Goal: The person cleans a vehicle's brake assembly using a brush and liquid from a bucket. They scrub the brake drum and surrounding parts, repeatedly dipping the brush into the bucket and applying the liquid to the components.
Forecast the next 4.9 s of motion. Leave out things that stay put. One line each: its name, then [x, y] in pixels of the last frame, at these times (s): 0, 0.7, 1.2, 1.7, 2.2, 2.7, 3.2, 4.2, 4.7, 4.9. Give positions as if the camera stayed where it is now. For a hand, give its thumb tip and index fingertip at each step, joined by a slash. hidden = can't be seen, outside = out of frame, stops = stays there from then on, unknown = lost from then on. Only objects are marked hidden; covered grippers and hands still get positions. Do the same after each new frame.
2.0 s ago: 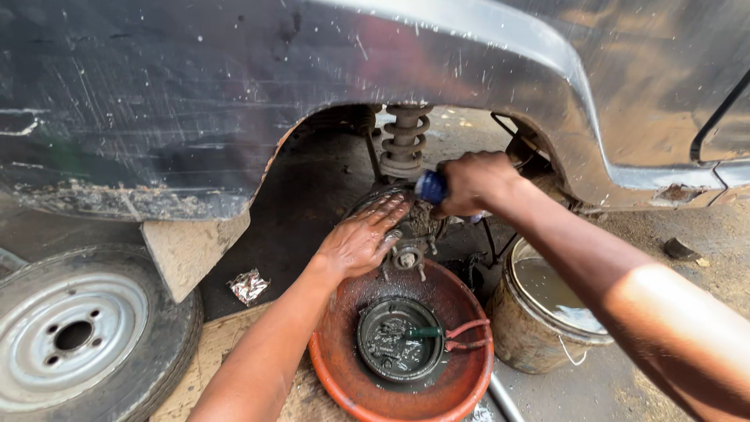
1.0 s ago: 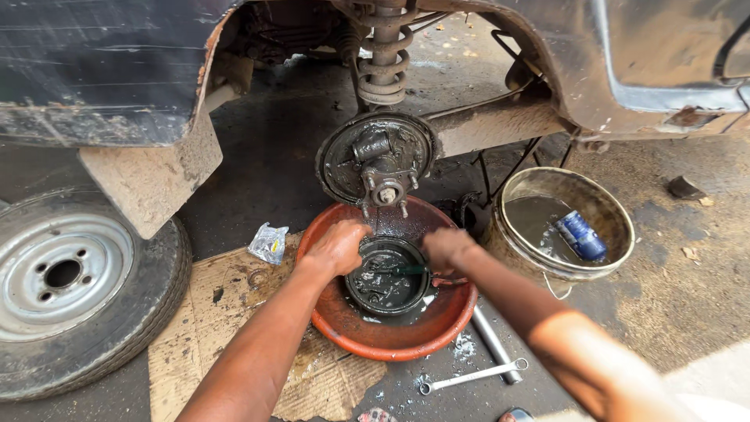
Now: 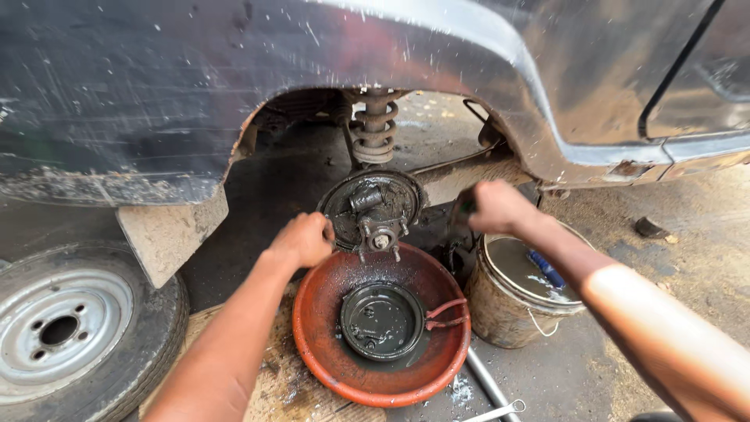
green-handled screwdriver: [461, 211] [449, 182] [445, 181] [419, 187] [416, 179] [382, 169] [401, 203] [396, 173] [409, 203] [414, 197]
left hand: [325, 244]/[332, 239] [349, 203]/[340, 191] [350, 204]/[340, 177] [350, 204]/[337, 184] [345, 204]/[337, 189] [350, 205]/[339, 192] [344, 204]/[338, 194] [353, 207]/[328, 185] stops
right hand: [469, 218]/[461, 212] [462, 180]/[465, 185] [461, 181]/[466, 194] [440, 186]/[442, 193] [433, 176]/[443, 178] [398, 167]/[395, 170] [422, 217]/[409, 204] [419, 174]/[425, 178] [414, 202]/[420, 197] [425, 198]/[435, 207]

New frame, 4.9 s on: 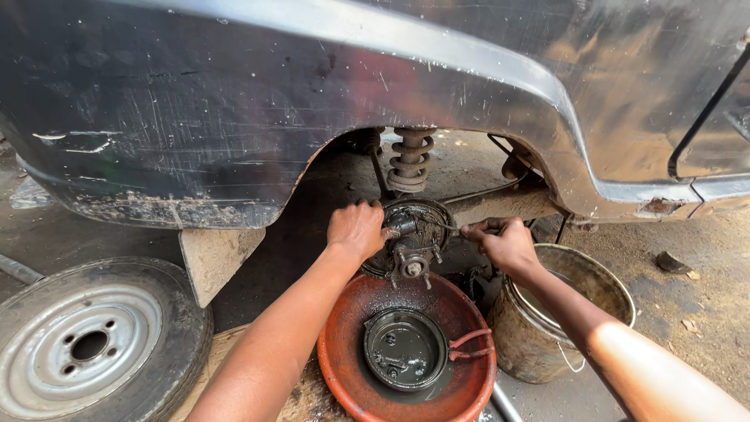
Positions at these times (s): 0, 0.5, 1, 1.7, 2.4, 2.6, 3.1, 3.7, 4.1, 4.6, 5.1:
green-handled screwdriver: [459, 230] [460, 223] [434, 225] [460, 214] [396, 235] [372, 239] [357, 262] [406, 293] [459, 258] [472, 241] [451, 209]
left hand: [389, 235]/[369, 214] [390, 236]/[368, 216] [396, 240]/[364, 219] [392, 237]/[359, 216] [346, 235]/[351, 221] [338, 240]/[341, 225] [329, 250]/[330, 238] [326, 266]/[324, 255] [323, 274]/[320, 264] [317, 273]/[316, 264] [336, 269]/[334, 256]
right hand: [465, 230]/[473, 239] [467, 221]/[467, 228] [436, 226]/[440, 229] [460, 214]/[481, 221] [390, 236]/[386, 228] [389, 253]/[385, 251] [370, 272]/[372, 277] [418, 310]/[416, 293] [477, 268]/[462, 247] [488, 256]/[475, 230] [470, 233]/[474, 233]

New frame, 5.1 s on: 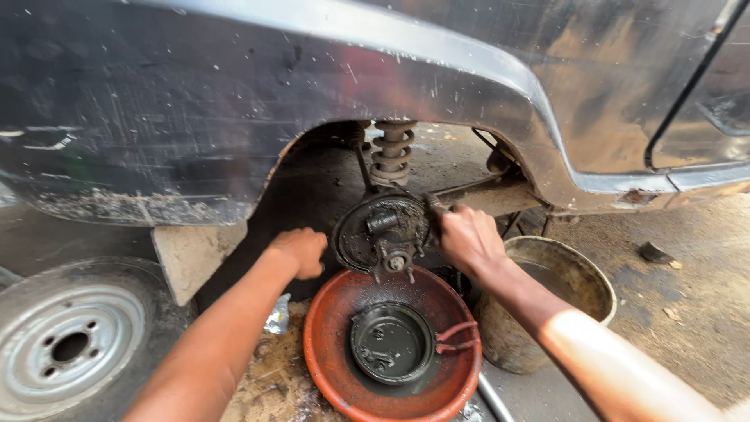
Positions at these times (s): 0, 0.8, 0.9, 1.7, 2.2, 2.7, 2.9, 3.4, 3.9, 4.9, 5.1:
green-handled screwdriver: [431, 205] [464, 246] [454, 232] [451, 236] [444, 236] [452, 248] [460, 242] [461, 237] [457, 232] [466, 243] [460, 246]
left hand: [318, 269]/[316, 256] [302, 277]/[303, 269] [310, 276]/[309, 268] [308, 280]/[306, 272] [309, 278]/[310, 269] [308, 280]/[307, 271] [306, 281]/[305, 271] [312, 282]/[310, 273] stops
right hand: [450, 228]/[454, 228] [467, 254]/[474, 247] [461, 247]/[462, 236] [464, 251]/[463, 240] [454, 252]/[457, 244] [459, 262]/[474, 261] [467, 256]/[473, 251] [469, 252]/[479, 251] [469, 248]/[467, 242] [474, 252]/[492, 251] [464, 268]/[474, 267]

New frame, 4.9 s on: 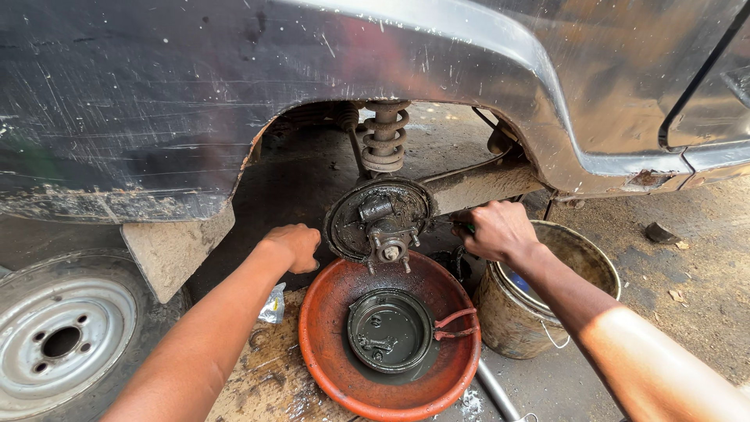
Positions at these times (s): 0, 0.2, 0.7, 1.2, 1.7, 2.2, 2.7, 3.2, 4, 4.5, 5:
green-handled screwdriver: [465, 227] [458, 231] [466, 208] [451, 227] [464, 234] [452, 232] [456, 225] [430, 225] [431, 206] [425, 194] [414, 215]
left hand: [308, 265]/[306, 257] [307, 266]/[307, 256] [286, 271]/[285, 260] [290, 273]/[291, 261] [291, 277]/[291, 266] [294, 277]/[294, 266] [291, 278]/[289, 268] [290, 284]/[290, 273] [330, 238]/[312, 227] [366, 215]/[350, 166] [367, 216]/[348, 174]
right hand: [473, 237]/[492, 236] [462, 254]/[473, 252] [468, 214]/[461, 208] [460, 242]/[467, 227] [468, 247]/[477, 234] [456, 245]/[464, 234] [457, 241]/[463, 229] [436, 235]/[441, 221] [435, 210]/[433, 202] [445, 198]/[453, 197] [424, 232]/[411, 211]

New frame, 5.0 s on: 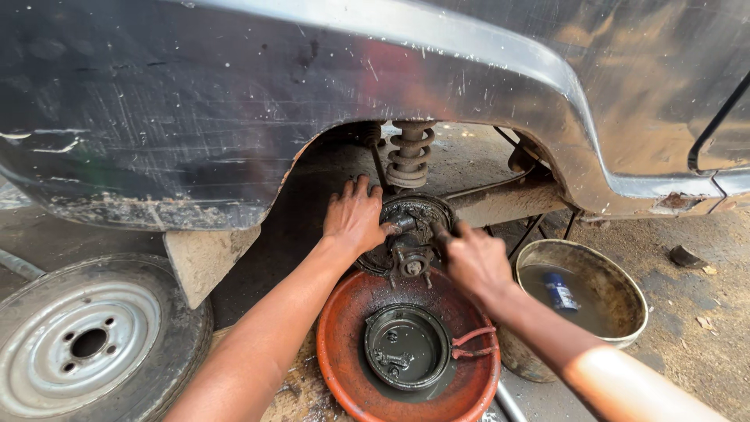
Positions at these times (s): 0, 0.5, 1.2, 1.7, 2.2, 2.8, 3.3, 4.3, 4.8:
green-handled screwdriver: [439, 232] [430, 210] [385, 240] [399, 237] [413, 235] [412, 200] [382, 210] [392, 239] [354, 266]
left hand: [392, 231]/[374, 188] [372, 237]/[358, 196] [375, 244]/[362, 197] [372, 237]/[358, 199] [348, 244]/[355, 202] [354, 226]/[359, 215] [346, 222]/[360, 216] [349, 228]/[360, 219] [343, 223]/[356, 219]
right hand: [449, 249]/[436, 228] [436, 220]/[458, 225] [402, 246]/[403, 240] [366, 219]/[373, 223] [427, 250]/[429, 243] [414, 202]/[436, 201] [390, 216]/[385, 212] [404, 251]/[398, 244] [369, 291]/[368, 289]

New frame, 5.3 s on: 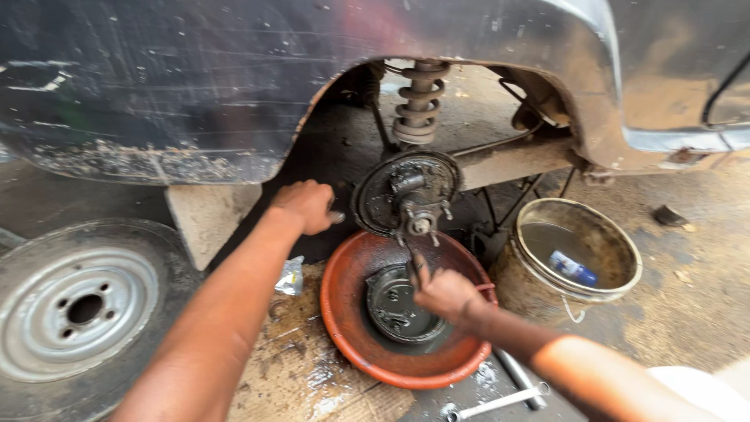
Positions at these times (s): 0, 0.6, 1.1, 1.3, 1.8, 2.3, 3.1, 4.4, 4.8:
green-handled screwdriver: [414, 267] [487, 213] [489, 222] [485, 226] [486, 218] [491, 176] [495, 200] [494, 191] [493, 188]
left hand: [338, 218]/[324, 209] [306, 239]/[299, 228] [334, 230]/[327, 216] [337, 228]/[331, 213] [318, 228]/[311, 217] [321, 231]/[313, 218] [327, 240]/[320, 228] [332, 242]/[325, 230] [325, 240]/[318, 226]
right hand: [432, 286]/[423, 270] [493, 223]/[503, 217] [498, 244]/[495, 224] [486, 237]/[497, 233] [498, 234]/[503, 229] [502, 187]/[490, 168] [492, 203]/[497, 197] [497, 196]/[502, 192] [498, 192]/[510, 189]

